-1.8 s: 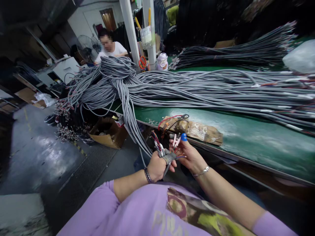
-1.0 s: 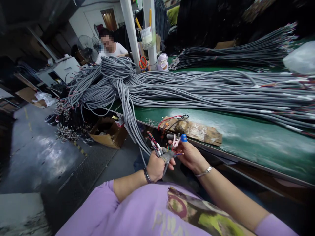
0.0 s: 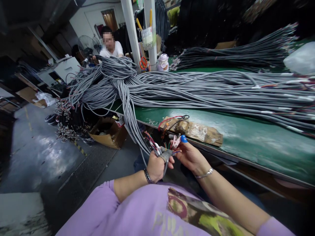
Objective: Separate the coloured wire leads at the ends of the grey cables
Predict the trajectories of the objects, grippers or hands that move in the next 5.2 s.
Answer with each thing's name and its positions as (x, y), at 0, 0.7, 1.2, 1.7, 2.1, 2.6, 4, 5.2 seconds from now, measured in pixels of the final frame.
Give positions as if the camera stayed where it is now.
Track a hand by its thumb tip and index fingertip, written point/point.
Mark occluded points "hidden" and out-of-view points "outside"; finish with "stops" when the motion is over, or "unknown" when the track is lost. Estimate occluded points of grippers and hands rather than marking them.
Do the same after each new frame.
left hand: (173, 149)/(170, 155) (172, 155)/(170, 163) (180, 165)/(175, 171) (180, 163)/(175, 167) (169, 154)/(169, 160) (167, 152)/(165, 157) (175, 153)/(172, 158) (177, 156)/(173, 162)
right hand: (180, 135)/(173, 140) (181, 145)/(174, 154) (173, 155)/(174, 159) (171, 157)/(176, 160) (168, 153)/(173, 157) (171, 156)/(174, 160) (178, 139)/(175, 147) (178, 136)/(173, 141)

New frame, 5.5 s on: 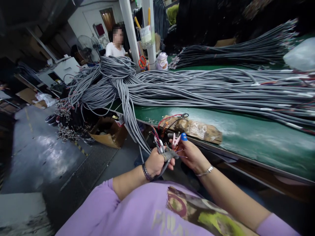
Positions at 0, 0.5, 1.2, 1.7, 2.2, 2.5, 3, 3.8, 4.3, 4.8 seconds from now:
left hand: (177, 151)/(173, 157) (178, 151)/(174, 158) (175, 148)/(174, 154) (174, 153)/(172, 159) (178, 159)/(175, 165) (172, 153)/(171, 160) (177, 149)/(176, 154) (175, 152)/(175, 159) (178, 149)/(178, 155) (177, 150)/(176, 156)
right hand: (181, 133)/(172, 141) (183, 131)/(174, 139) (181, 132)/(173, 139) (183, 140)/(173, 147) (173, 154)/(176, 158) (176, 151)/(179, 155) (182, 133)/(173, 141) (182, 134)/(174, 141) (179, 134)/(177, 143) (182, 130)/(173, 138)

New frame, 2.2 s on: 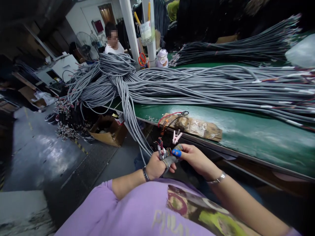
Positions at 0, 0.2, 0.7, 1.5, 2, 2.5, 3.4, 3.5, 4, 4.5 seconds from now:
left hand: (178, 156)/(175, 162) (172, 151)/(171, 157) (177, 146)/(176, 152) (175, 150)/(175, 157) (178, 147)/(178, 152) (177, 147)/(176, 153) (181, 159)/(176, 162) (179, 158)/(175, 163) (177, 149)/(176, 153) (179, 149)/(178, 154)
right hand: (173, 151)/(176, 155) (176, 149)/(179, 152) (182, 130)/(173, 139) (182, 131)/(174, 139) (179, 132)/(178, 140) (182, 128)/(173, 136) (172, 151)/(175, 156) (173, 152)/(175, 157) (184, 133)/(174, 141) unknown

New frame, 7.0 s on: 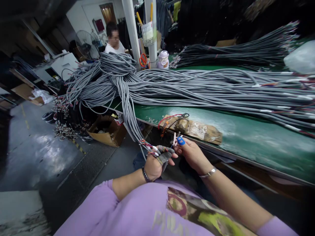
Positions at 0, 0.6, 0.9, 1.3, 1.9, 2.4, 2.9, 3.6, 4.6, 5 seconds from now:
bunch of grey cables with coloured wire leads: (138, 136) (139, 138) (140, 144) (141, 146) (139, 142) (139, 144) (137, 144) (138, 141) stops
left hand: (170, 153)/(171, 152) (172, 152)/(174, 150) (176, 155)/(177, 155) (182, 169)/(183, 160) (171, 161)/(172, 152) (179, 164)/(175, 162) (171, 159)/(167, 163) (170, 153)/(169, 159) (172, 154)/(170, 162) (173, 156)/(171, 162)
right hand: (179, 138)/(175, 145) (183, 133)/(173, 140) (189, 140)/(182, 146) (184, 163)/(180, 158) (182, 165)/(178, 165) (169, 170)/(169, 170) (167, 158)/(169, 158) (172, 156)/(174, 158) (171, 150)/(173, 154) (169, 153)/(169, 155)

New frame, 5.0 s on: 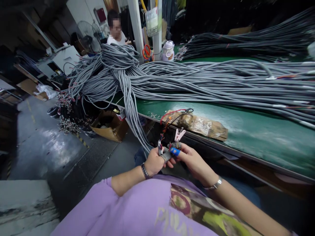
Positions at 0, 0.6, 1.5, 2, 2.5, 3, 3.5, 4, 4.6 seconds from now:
left hand: (174, 151)/(173, 158) (173, 150)/(172, 157) (175, 153)/(171, 160) (174, 153)/(171, 159) (172, 151)/(170, 157) (180, 147)/(177, 152) (179, 148)/(175, 154) (178, 144)/(175, 152) (177, 146)/(174, 154)
right hand: (171, 149)/(171, 150) (171, 147)/(175, 152) (184, 141)/(182, 145) (170, 149)/(174, 153) (185, 137)/(181, 145) (182, 126)/(177, 134) (185, 126)/(175, 135) (184, 127)/(176, 134) (188, 130)/(176, 137)

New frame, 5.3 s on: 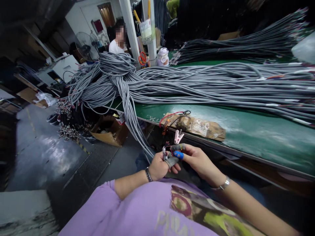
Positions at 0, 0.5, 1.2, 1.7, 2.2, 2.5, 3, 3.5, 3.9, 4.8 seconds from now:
left hand: (180, 157)/(177, 163) (178, 154)/(175, 162) (181, 151)/(178, 157) (179, 152)/(176, 159) (177, 149)/(174, 155) (178, 149)/(177, 155) (177, 152)/(174, 159) (175, 148)/(172, 154) (178, 148)/(174, 155) (180, 159)/(176, 162)
right hand: (174, 154)/(173, 151) (177, 150)/(176, 151) (182, 130)/(174, 136) (184, 130)/(175, 137) (183, 131)/(177, 141) (181, 129)/(176, 135) (184, 130)/(175, 137) (181, 131)/(175, 137) (180, 131)/(176, 136) (170, 155)/(173, 157)

